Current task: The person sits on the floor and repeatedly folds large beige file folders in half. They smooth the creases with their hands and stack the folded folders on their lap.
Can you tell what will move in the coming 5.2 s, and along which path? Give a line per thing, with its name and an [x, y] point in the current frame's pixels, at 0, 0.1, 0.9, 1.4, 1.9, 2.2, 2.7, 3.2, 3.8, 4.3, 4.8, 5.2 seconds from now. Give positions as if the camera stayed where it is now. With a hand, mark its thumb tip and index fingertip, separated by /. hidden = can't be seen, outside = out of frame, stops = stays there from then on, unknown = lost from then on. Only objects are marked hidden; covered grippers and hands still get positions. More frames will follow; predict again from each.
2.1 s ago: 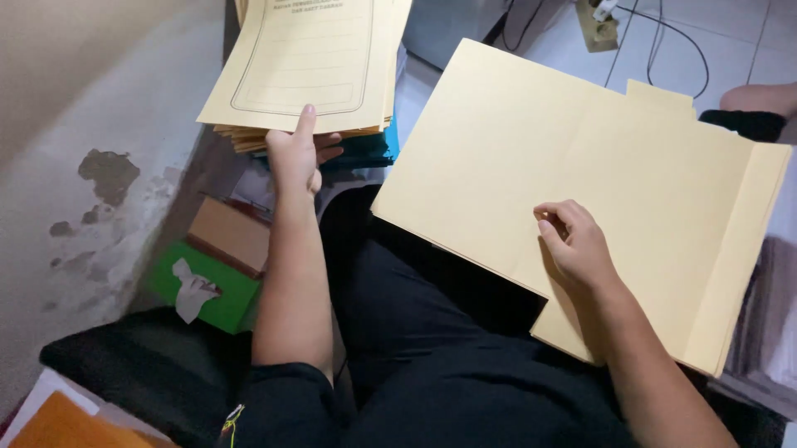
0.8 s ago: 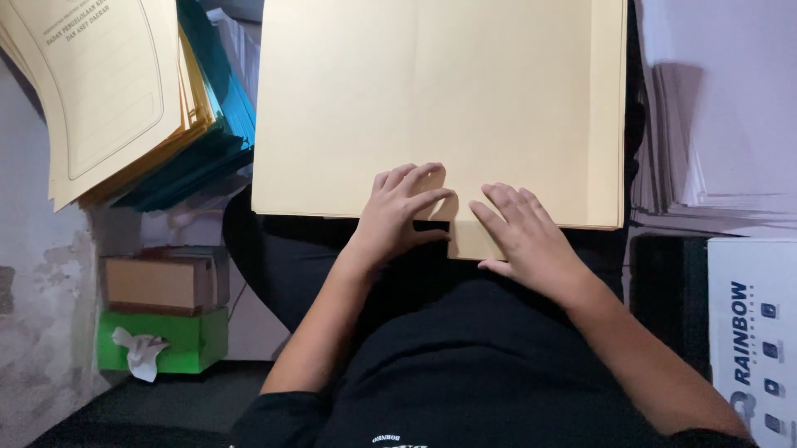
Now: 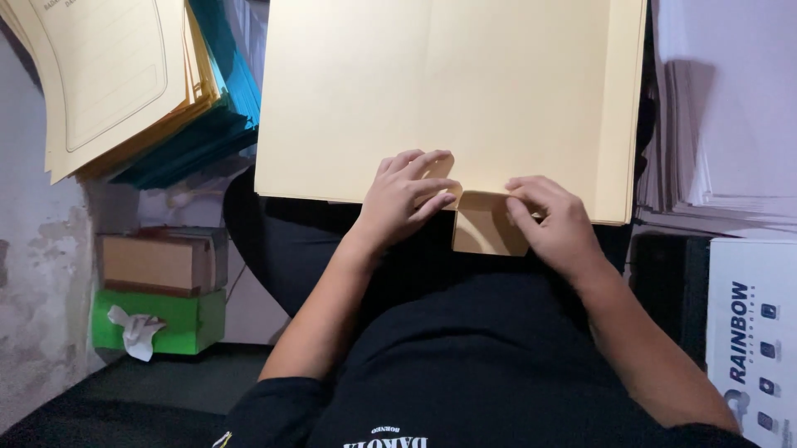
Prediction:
beige printed file folder: [448, 102] [446, 106] [444, 90] [442, 94] [441, 87] [408, 84] [414, 89] [398, 89] stops
left hand: [454, 202]/[454, 187] [446, 193]/[445, 188] [470, 190]/[467, 187] [470, 215]/[469, 180] [468, 194]/[465, 192] [447, 181]/[456, 167] [478, 203]/[503, 176] [490, 204]/[516, 175] [495, 218]/[542, 189] [515, 207]/[549, 173] [519, 202]/[547, 170] [495, 201]/[539, 169]
right hand: [504, 207]/[505, 204] [512, 183]/[522, 188] [493, 174]/[499, 140] [477, 169]/[487, 127] [519, 194]/[490, 176] [495, 197]/[500, 173] [620, 161]/[574, 116] [550, 172]/[556, 123] [543, 121]/[555, 77] [554, 150]/[559, 110] [543, 86]/[558, 41] [535, 57]/[559, 13]

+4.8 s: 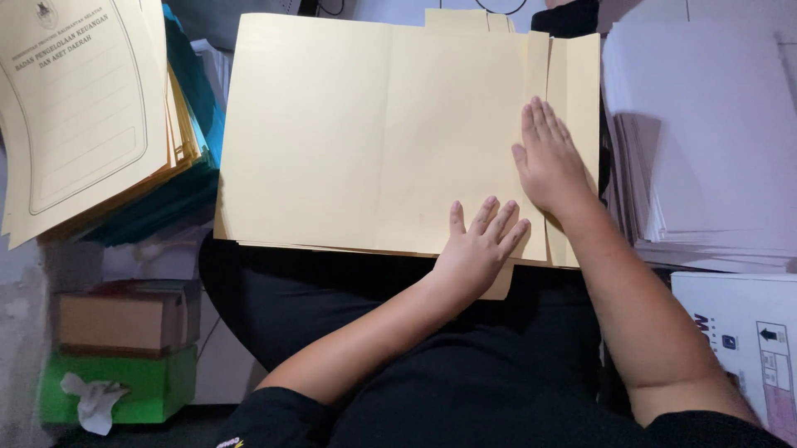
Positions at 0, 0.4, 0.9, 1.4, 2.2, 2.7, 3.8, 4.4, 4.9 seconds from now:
beige printed file folder: [386, 137] [383, 140] [383, 141] [381, 141] [504, 185] [423, 158] [419, 162] [422, 162] [429, 164]
left hand: [500, 250]/[525, 221] [478, 249]/[517, 219] [480, 253]/[518, 221] [478, 253]/[518, 223] [338, 216]/[344, 197] [320, 134]/[289, 106] [346, 141]/[328, 111] [370, 157]/[332, 124] [375, 123]/[352, 88]
right hand: [516, 145]/[526, 105] [507, 119]/[525, 81] [503, 142]/[521, 105] [501, 69]/[522, 44] [621, 153]/[647, 133] [506, 152]/[535, 113] [435, 117]/[459, 82] [478, 148]/[520, 114] [429, 115]/[453, 77]

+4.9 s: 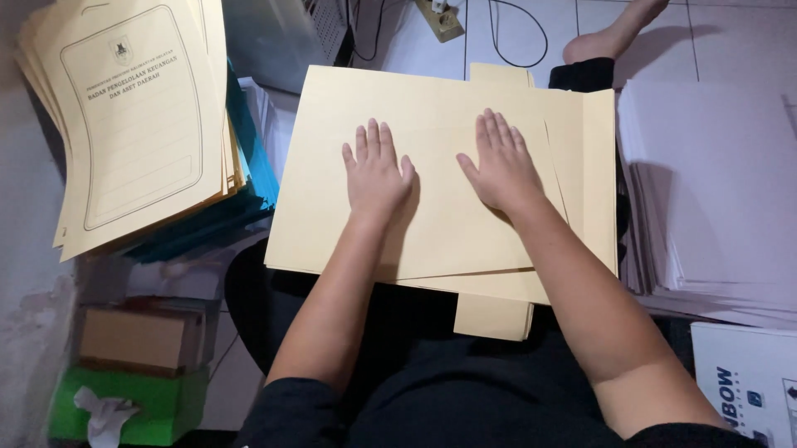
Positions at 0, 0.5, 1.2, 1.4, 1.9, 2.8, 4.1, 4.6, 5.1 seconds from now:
beige printed file folder: [455, 202] [452, 198] [450, 197] [455, 199] [460, 199] [454, 207] [394, 138] [116, 140] [155, 147]
beige printed file folder: [446, 102] [446, 102] [446, 102] [446, 102] [446, 102] [446, 102] [446, 102] [446, 102] [446, 186]
left hand: [407, 161]/[386, 128] [380, 176]/[348, 147] [377, 167]/[350, 141] [413, 148]/[377, 129] [386, 138]/[381, 127] [427, 298]/[407, 247] [320, 366]/[331, 289] [153, 178]/[164, 201] [425, 287]/[424, 268]
right hand: [458, 157]/[481, 123] [471, 249]/[501, 210] [505, 159]/[540, 131] [511, 211]/[544, 180] [507, 213]/[536, 181] [569, 183]/[569, 167] [473, 214]/[467, 194] [342, 211]/[324, 167] [497, 346]/[473, 287]

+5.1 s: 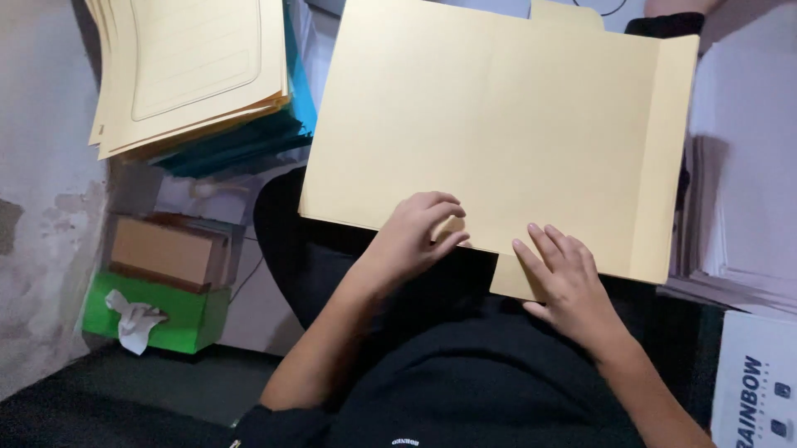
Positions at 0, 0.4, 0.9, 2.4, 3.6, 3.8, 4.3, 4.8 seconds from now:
beige printed file folder: [492, 137] [491, 130] [489, 137] [488, 126] [501, 94] [477, 79] [385, 109] [371, 106]
left hand: [466, 235]/[467, 216] [497, 244]/[503, 202] [500, 244]/[504, 201] [508, 237]/[517, 203] [566, 207]/[568, 200] [529, 203]/[535, 193] [431, 225]/[454, 200] [479, 230]/[504, 197]
right hand: [525, 306]/[512, 243] [530, 292]/[540, 235] [533, 292]/[541, 236] [554, 209]/[575, 171] [560, 217]/[565, 220] [531, 220]/[532, 204] [565, 218]/[597, 175] [526, 225]/[517, 192]

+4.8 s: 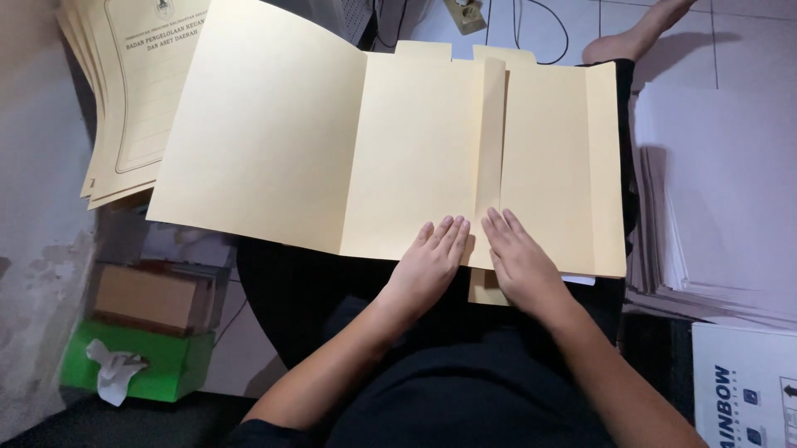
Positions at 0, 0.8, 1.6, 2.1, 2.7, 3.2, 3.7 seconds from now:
beige printed file folder: [349, 152] [351, 152] [350, 153] [347, 153] [423, 162] [471, 165] [445, 173]
left hand: [449, 259]/[469, 227] [449, 274]/[477, 245] [446, 274]/[475, 245] [444, 276]/[472, 244] [451, 288]/[472, 269] [338, 154]/[332, 144] [364, 157]/[344, 125]
right hand: [492, 252]/[481, 222] [479, 212]/[493, 179] [476, 212]/[490, 179] [478, 113]/[495, 89] [575, 183]/[592, 149] [600, 186]/[602, 174] [534, 178]/[552, 157]

